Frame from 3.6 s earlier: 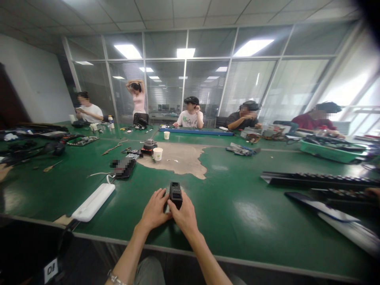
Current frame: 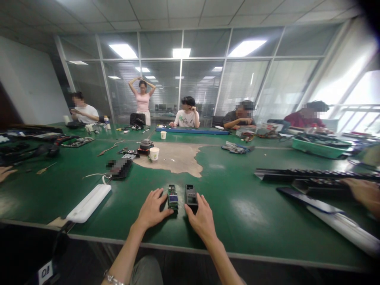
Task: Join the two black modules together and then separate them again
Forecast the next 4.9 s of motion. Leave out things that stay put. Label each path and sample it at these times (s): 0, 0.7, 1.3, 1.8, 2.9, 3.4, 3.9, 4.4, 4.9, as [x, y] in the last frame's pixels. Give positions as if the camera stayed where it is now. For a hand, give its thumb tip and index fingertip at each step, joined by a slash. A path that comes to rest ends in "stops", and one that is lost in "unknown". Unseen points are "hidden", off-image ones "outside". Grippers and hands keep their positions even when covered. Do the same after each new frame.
black plastic module housing: [191, 198] [190, 196] [172, 192] [172, 195] [194, 198] [183, 195] [172, 192] [173, 197] [173, 197]
right hand: [188, 205]/[197, 194] [187, 202]/[192, 192] [169, 198]/[175, 188] [168, 203]/[178, 188] [189, 207]/[203, 194] unknown

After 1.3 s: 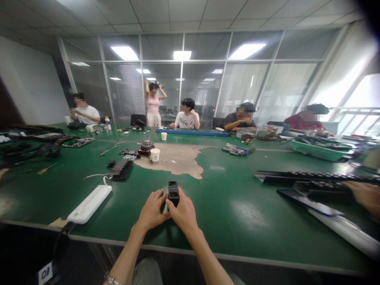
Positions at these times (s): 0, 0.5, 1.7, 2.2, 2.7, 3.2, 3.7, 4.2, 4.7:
black plastic module housing: [173, 193] [174, 196] [195, 200] [184, 196] [173, 193] [174, 198] [174, 198] [177, 190] [193, 198]
right hand: [170, 199]/[176, 189] [169, 205]/[179, 190] [190, 208]/[204, 196] unknown

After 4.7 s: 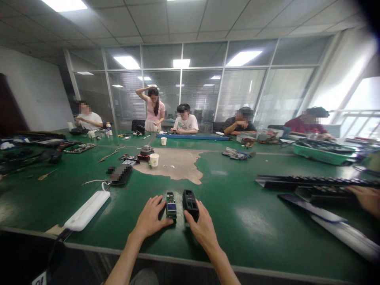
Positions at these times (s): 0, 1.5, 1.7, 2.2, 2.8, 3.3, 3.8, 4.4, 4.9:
black plastic module housing: [191, 204] hidden [170, 200] [170, 204] [171, 202] [190, 203] [190, 206] [190, 206] [173, 198]
left hand: [173, 223]/[168, 201] [170, 222]/[165, 197] [167, 221]/[164, 194] [164, 220]/[164, 197] [168, 222]/[167, 199] [172, 221]/[167, 200] stops

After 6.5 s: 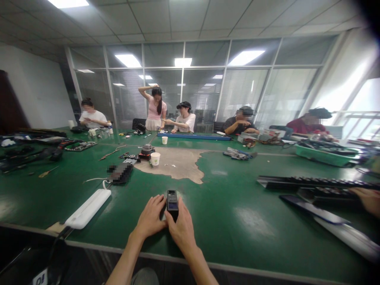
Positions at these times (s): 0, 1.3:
black plastic module housing: [172, 203] [190, 205]
left hand: [165, 218]/[168, 198] [173, 220]/[168, 199]
right hand: [169, 212]/[179, 197] [186, 214]/[200, 200]

